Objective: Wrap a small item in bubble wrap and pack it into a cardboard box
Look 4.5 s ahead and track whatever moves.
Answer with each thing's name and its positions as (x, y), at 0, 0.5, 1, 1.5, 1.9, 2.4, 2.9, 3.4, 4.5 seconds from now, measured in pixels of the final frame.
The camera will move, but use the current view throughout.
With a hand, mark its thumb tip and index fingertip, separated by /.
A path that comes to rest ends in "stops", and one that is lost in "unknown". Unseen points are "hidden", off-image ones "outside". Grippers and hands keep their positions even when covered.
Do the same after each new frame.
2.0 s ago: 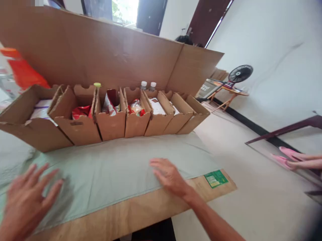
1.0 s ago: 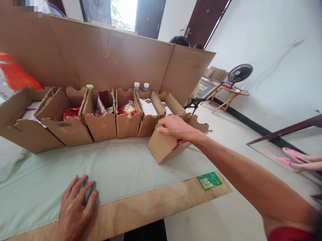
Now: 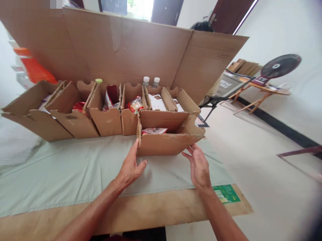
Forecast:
cardboard box with red snack packets: (169, 135) (155, 135) stops
small bubble wrap sheet: hidden hidden hidden hidden hidden outside outside (86, 182) (124, 182)
left hand: (144, 161)/(138, 140) (79, 207)/(90, 190) outside outside outside outside outside (61, 171)/(59, 157) (104, 183)/(110, 175)
right hand: (194, 150)/(188, 142) (135, 196)/(134, 181) (114, 205)/(110, 195) (107, 210)/(109, 197) (106, 212)/(109, 198) (110, 207)/(110, 195) (111, 206)/(110, 190) (114, 185)/(120, 166) (143, 189)/(140, 177)

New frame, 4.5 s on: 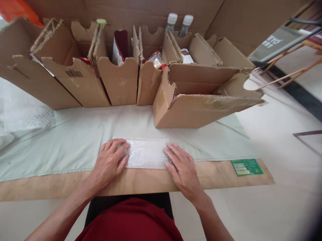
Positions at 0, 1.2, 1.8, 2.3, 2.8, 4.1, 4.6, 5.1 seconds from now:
small bubble wrap sheet: (146, 153) (152, 167) (143, 157) (148, 165) (139, 158) (138, 151) (142, 155) (132, 169)
left hand: (125, 153)/(130, 146) (118, 157)/(117, 158) (124, 151)/(121, 146) (120, 150)/(121, 150) (131, 168)/(139, 156) (131, 166)/(130, 153) (131, 159)/(133, 149) (136, 178)/(133, 159)
right hand: (167, 161)/(163, 149) (182, 151)/(175, 147) (164, 155)/(157, 151) (170, 162)/(166, 159) (154, 177)/(147, 162) (149, 172)/(139, 167) (149, 172)/(145, 162) (142, 177)/(136, 169)

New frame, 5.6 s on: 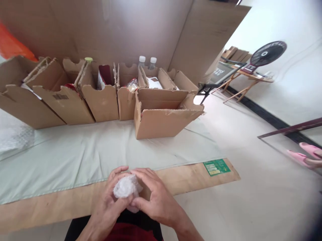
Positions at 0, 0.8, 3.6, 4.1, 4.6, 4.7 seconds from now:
cardboard box with red snack packets: (166, 114) (167, 114) (88, 106) (199, 137) (211, 147) (212, 145)
small bubble wrap sheet: (127, 188) (196, 99) hidden hidden hidden hidden
left hand: (133, 191)/(133, 178) (151, 131)/(157, 129) (21, 129)/(40, 112) (196, 192)/(162, 147) (162, 167)/(163, 154) (154, 159)/(155, 148)
right hand: (132, 202)/(128, 173) (199, 99)/(202, 97) (145, 115)/(145, 96) (240, 130)/(225, 120) (214, 186)/(218, 163) (201, 180)/(207, 162)

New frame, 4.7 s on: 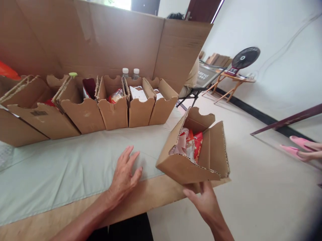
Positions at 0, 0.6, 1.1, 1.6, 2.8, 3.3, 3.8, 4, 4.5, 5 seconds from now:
cardboard box with red snack packets: (195, 149) (191, 118) (183, 103) (182, 102) (174, 99) stops
cardboard box with a white carton: (164, 102) (164, 102) (164, 102) (164, 102) (203, 155) (142, 135) (125, 133) (125, 133) (130, 132) (129, 129)
left hand: (138, 168)/(140, 156) (139, 172)/(142, 163) (139, 171)/(143, 162) (147, 169)/(150, 159) (151, 156)/(144, 136) (116, 151)/(111, 138) (104, 152)/(100, 144) (104, 153)/(101, 147) (102, 152)/(101, 144) (100, 155)/(96, 145)
right hand: (186, 186)/(193, 166) (191, 134)/(191, 126) (179, 118)/(179, 114) (180, 120)/(181, 117) (231, 195)/(244, 178) (157, 163)/(158, 147) (168, 125)/(174, 117) (164, 124)/(170, 117) (156, 151)/(154, 144) (153, 141)/(157, 120)

